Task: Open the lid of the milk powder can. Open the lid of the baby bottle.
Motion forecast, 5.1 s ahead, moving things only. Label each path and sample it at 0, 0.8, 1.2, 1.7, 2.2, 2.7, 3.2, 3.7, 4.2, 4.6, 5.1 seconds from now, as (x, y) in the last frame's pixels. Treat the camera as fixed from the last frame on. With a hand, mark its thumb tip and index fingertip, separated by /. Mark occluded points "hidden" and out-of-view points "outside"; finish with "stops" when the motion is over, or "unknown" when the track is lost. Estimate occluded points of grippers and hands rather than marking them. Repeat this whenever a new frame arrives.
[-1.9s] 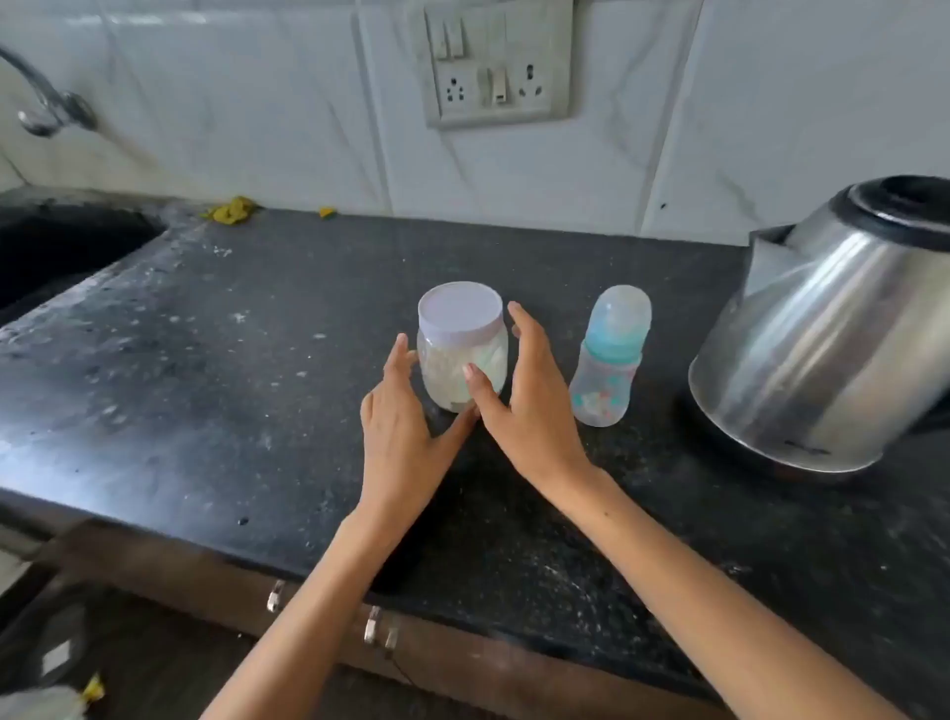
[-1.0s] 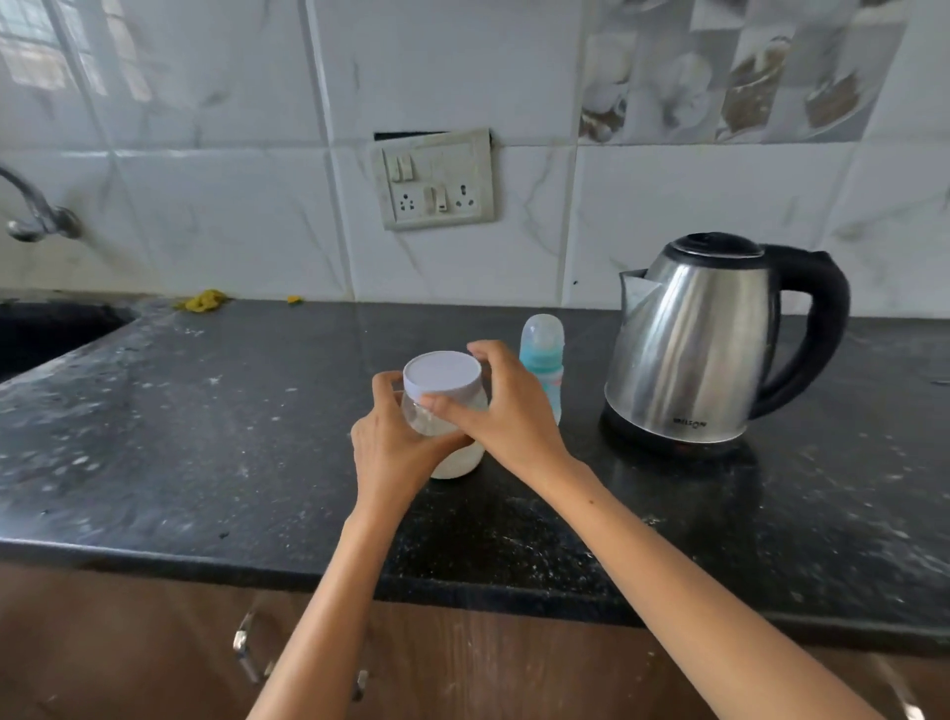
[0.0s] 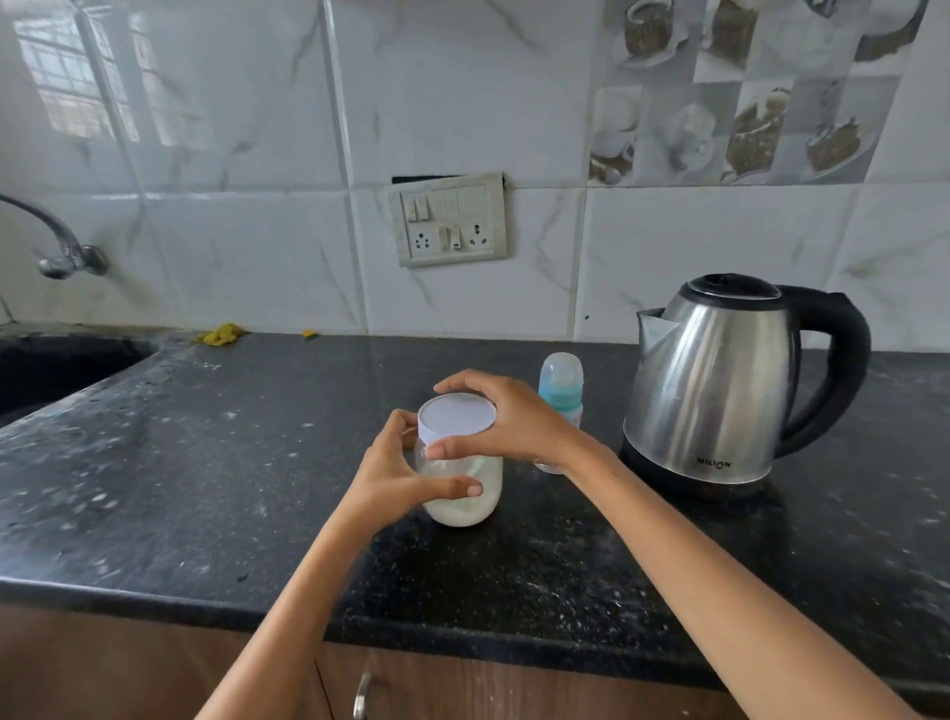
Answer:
clear jar of milk powder: (460, 477) (449, 468) (439, 462) (438, 453) (439, 421) stops
lavender jar lid: (456, 417) (443, 408) (432, 404) (427, 395) (469, 417) (398, 502) stops
printed baby bottle: (561, 430) (561, 430) (561, 430) (561, 430) (561, 430) (561, 430) (561, 430) (553, 444) (582, 471) (590, 479) (577, 472)
left hand: (481, 490)/(436, 435) (463, 484)/(428, 427) (454, 476)/(420, 420) (454, 464)/(417, 412) (437, 423)/(384, 360) (379, 472)/(375, 442) (517, 454)/(495, 419) (572, 410)/(538, 368) (602, 392)/(594, 377) (596, 347)/(586, 379) (588, 366)/(574, 376)
right hand: (427, 452)/(435, 394) (420, 431)/(429, 378) (411, 431)/(429, 375) (405, 419)/(431, 372) (451, 420)/(487, 392) (368, 530)/(426, 474) (556, 466)/(577, 454) (533, 446)/(558, 419) (555, 479)/(538, 464) (574, 494)/(541, 478) (536, 491)/(541, 476)

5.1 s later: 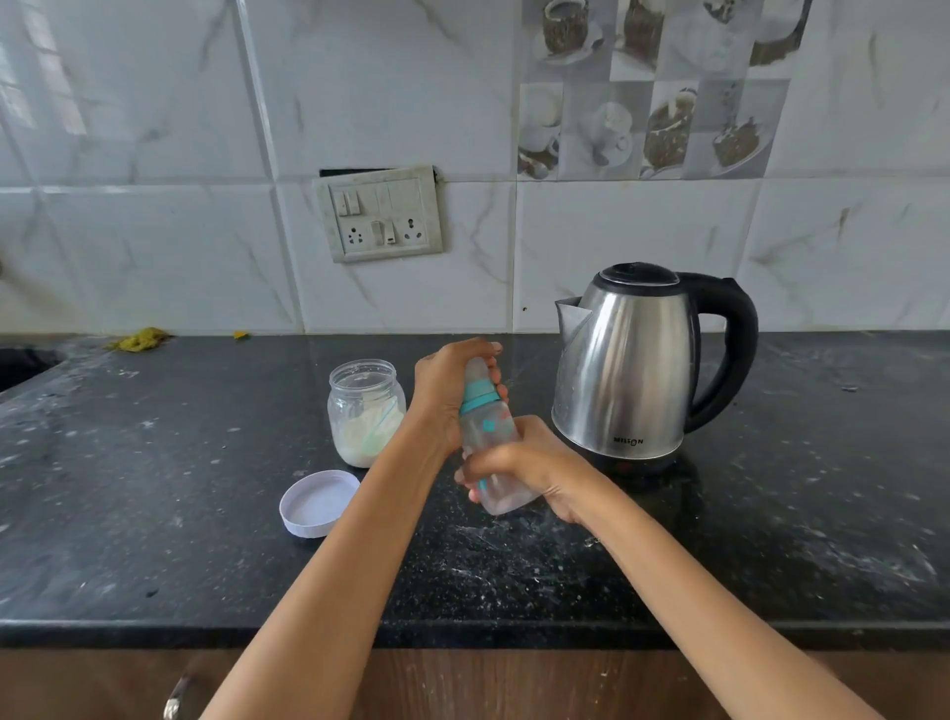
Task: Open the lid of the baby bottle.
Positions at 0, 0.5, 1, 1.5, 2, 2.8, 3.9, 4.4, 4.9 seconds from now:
printed baby bottle: (496, 457) (509, 413) (532, 433) (517, 417) (509, 435) (491, 425) stops
teal bottle top with clear cap: (477, 384) (480, 380) (500, 359) (484, 361) (437, 401) (469, 463) (596, 491) (616, 487) (630, 499)
left hand: (504, 355)/(491, 365) (453, 331)/(476, 358) (491, 358)/(503, 349) (504, 358)/(478, 341) (418, 375)/(435, 385) (454, 427)/(497, 451) (585, 472)/(586, 473) (591, 465)/(589, 448) (553, 466)/(556, 444)
right hand: (456, 479)/(463, 464) (509, 436)/(521, 405) (499, 443)/(482, 436) (478, 445)/(509, 412) (475, 462)/(518, 415) (445, 492)/(457, 414) (564, 502)/(566, 442) (582, 497)/(595, 441) (610, 540)/(606, 486)

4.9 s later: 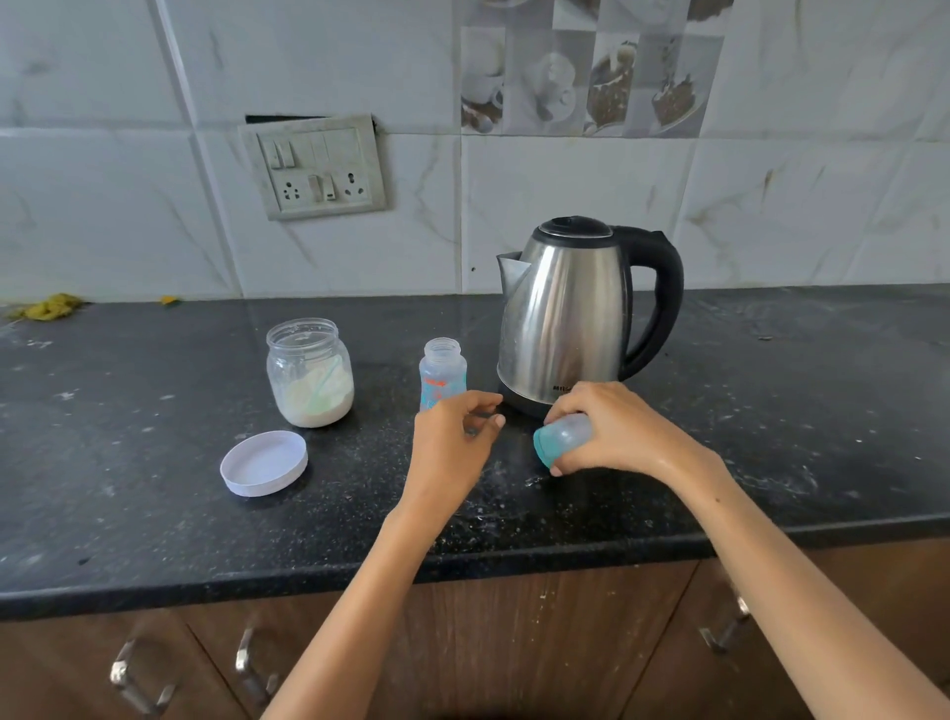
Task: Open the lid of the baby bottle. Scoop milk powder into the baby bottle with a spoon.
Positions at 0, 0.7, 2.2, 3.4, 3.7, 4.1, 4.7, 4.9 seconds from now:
clear jar of milk powder: (310, 376) (310, 376) (310, 376) (317, 391) (314, 385) (329, 389) (341, 384) (343, 381)
teal bottle top with clear cap: (563, 438) (552, 443) (538, 456) stops
left hand: (495, 414)/(498, 393) (486, 417)/(487, 395) (349, 375)/(243, 326) (356, 424)/(313, 341) (364, 424)/(310, 336) (372, 427)/(330, 340) (381, 422)/(338, 332) (377, 422)/(339, 333)
right hand: (547, 478)/(545, 430) (532, 462)/(534, 408) (389, 387)/(394, 380) (355, 391)/(348, 387) (357, 368)/(353, 375) (421, 388)/(378, 388) (374, 379)/(367, 394) (353, 374)/(352, 383)

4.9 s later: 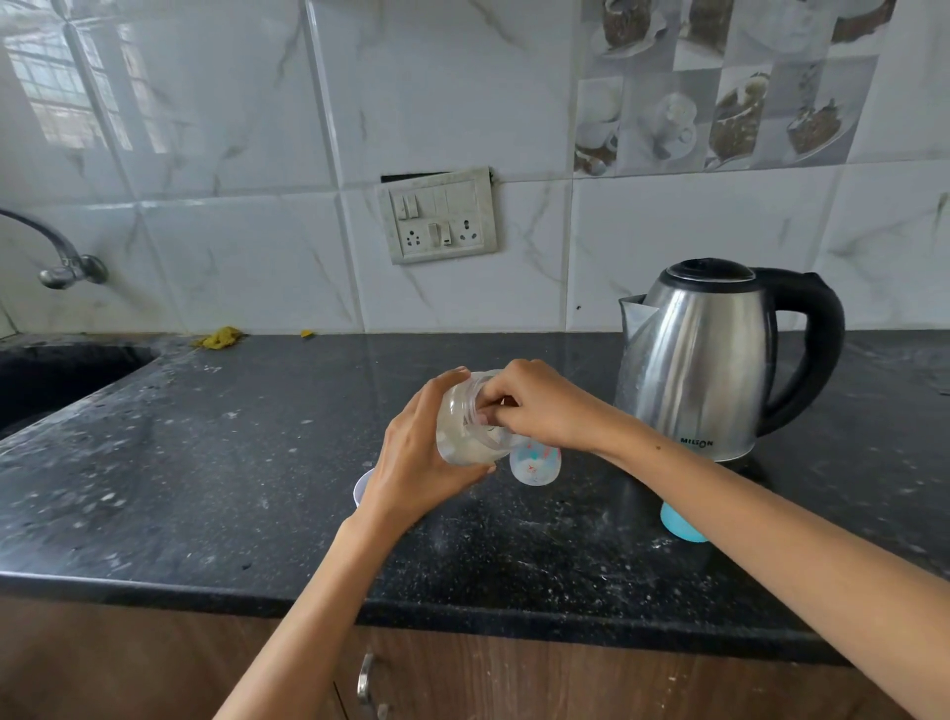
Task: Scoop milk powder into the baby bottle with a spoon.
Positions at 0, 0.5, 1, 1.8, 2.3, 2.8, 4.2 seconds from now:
clear jar of milk powder: (469, 422) (465, 420) (452, 407) (443, 409) (443, 411) (447, 406) (440, 418)
small pale green scoop: hidden (486, 408) (488, 400) (482, 391) (481, 389) (484, 384) (559, 366)
left hand: (499, 464)/(468, 375) (481, 467)/(463, 374) (479, 454)/(438, 370) (475, 451)/(427, 377) (473, 446)/(425, 379) (477, 442)/(427, 374) (560, 443)/(504, 394)
right hand: (479, 415)/(476, 423) (496, 403)/(490, 403) (519, 392)/(516, 394) (508, 386)/(510, 386) (510, 381)/(510, 385) (514, 377)/(514, 381) (595, 368)/(594, 368)

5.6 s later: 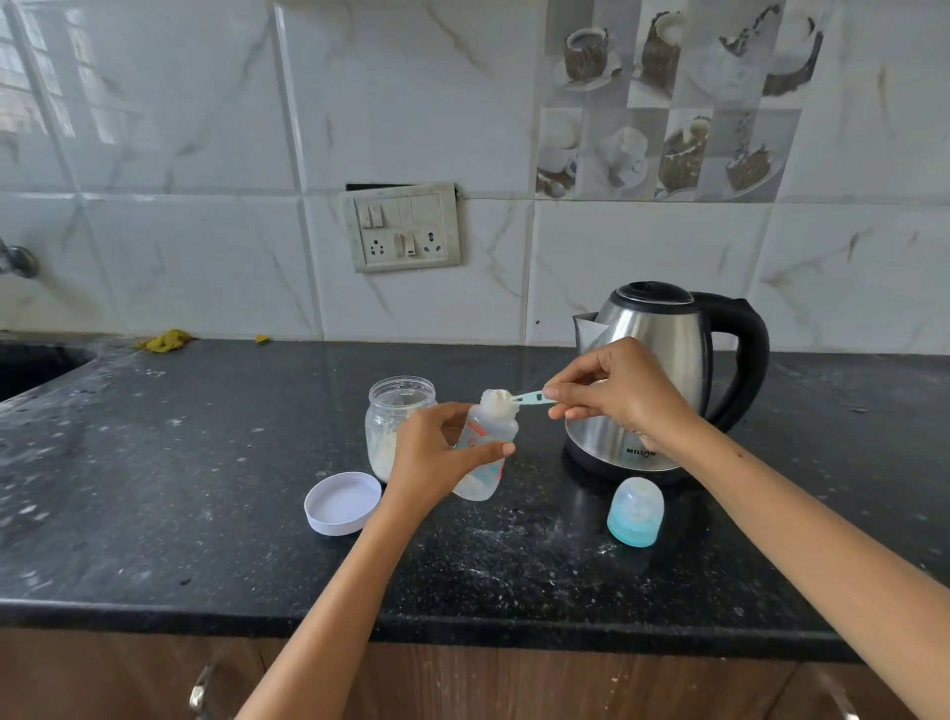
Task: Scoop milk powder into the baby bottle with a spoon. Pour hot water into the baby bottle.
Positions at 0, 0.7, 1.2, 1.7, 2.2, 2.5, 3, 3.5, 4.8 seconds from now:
printed baby bottle: (484, 450) (489, 446) (487, 446) (486, 448) (483, 450) (483, 451) (511, 453) stops
left hand: (510, 442)/(488, 412) (506, 441)/(491, 415) (503, 439)/(489, 415) (500, 443)/(486, 416) (495, 445)/(480, 420) (495, 448)/(478, 421) (531, 456)/(498, 426) (535, 466)/(487, 411) (476, 420)/(425, 377)
right hand: (548, 395)/(549, 393) (545, 384)/(541, 375) (540, 386)/(535, 380) (538, 387)/(534, 383) (535, 392)/(533, 395) (533, 396)/(530, 395) (559, 385)/(556, 387) (557, 385)/(556, 386) (468, 367)/(479, 376)

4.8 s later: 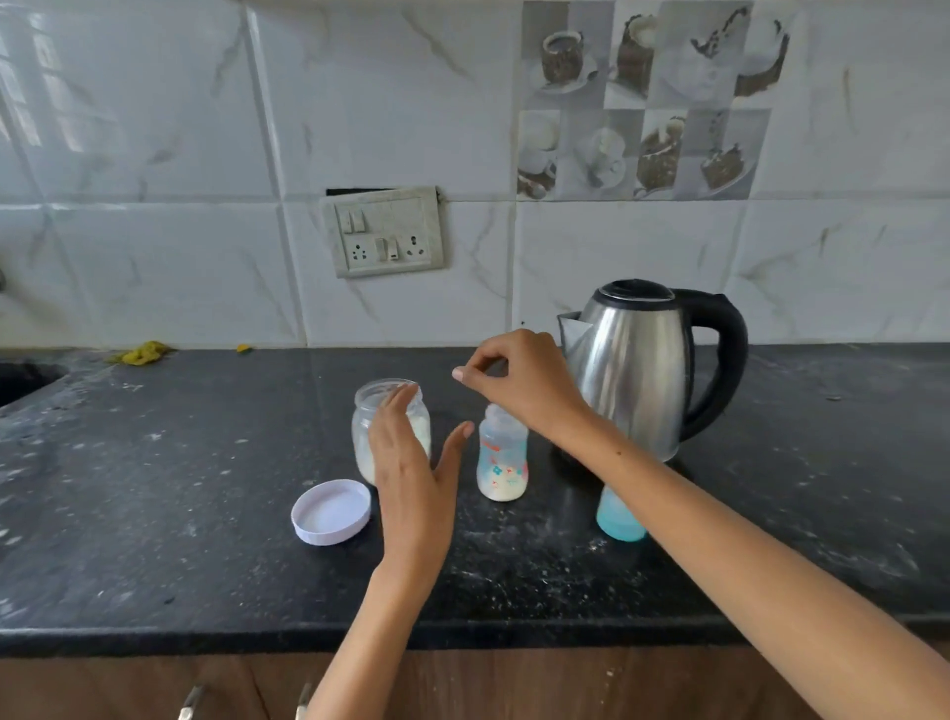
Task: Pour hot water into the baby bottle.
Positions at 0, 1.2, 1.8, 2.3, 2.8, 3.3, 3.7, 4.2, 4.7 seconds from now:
steel electric kettle: (632, 377) (632, 377) (636, 376) (626, 368) (624, 372) stops
left hand: (465, 423)/(412, 381) (518, 437)/(488, 413) (518, 441)/(483, 416) stops
right hand: (455, 369)/(466, 378) (688, 314)/(728, 301) (687, 307)/(688, 312) (650, 293)/(651, 275) (629, 287)/(626, 269) (588, 295)/(591, 276) (583, 299)/(584, 279) (581, 307)/(585, 285) (571, 303)/(577, 284)

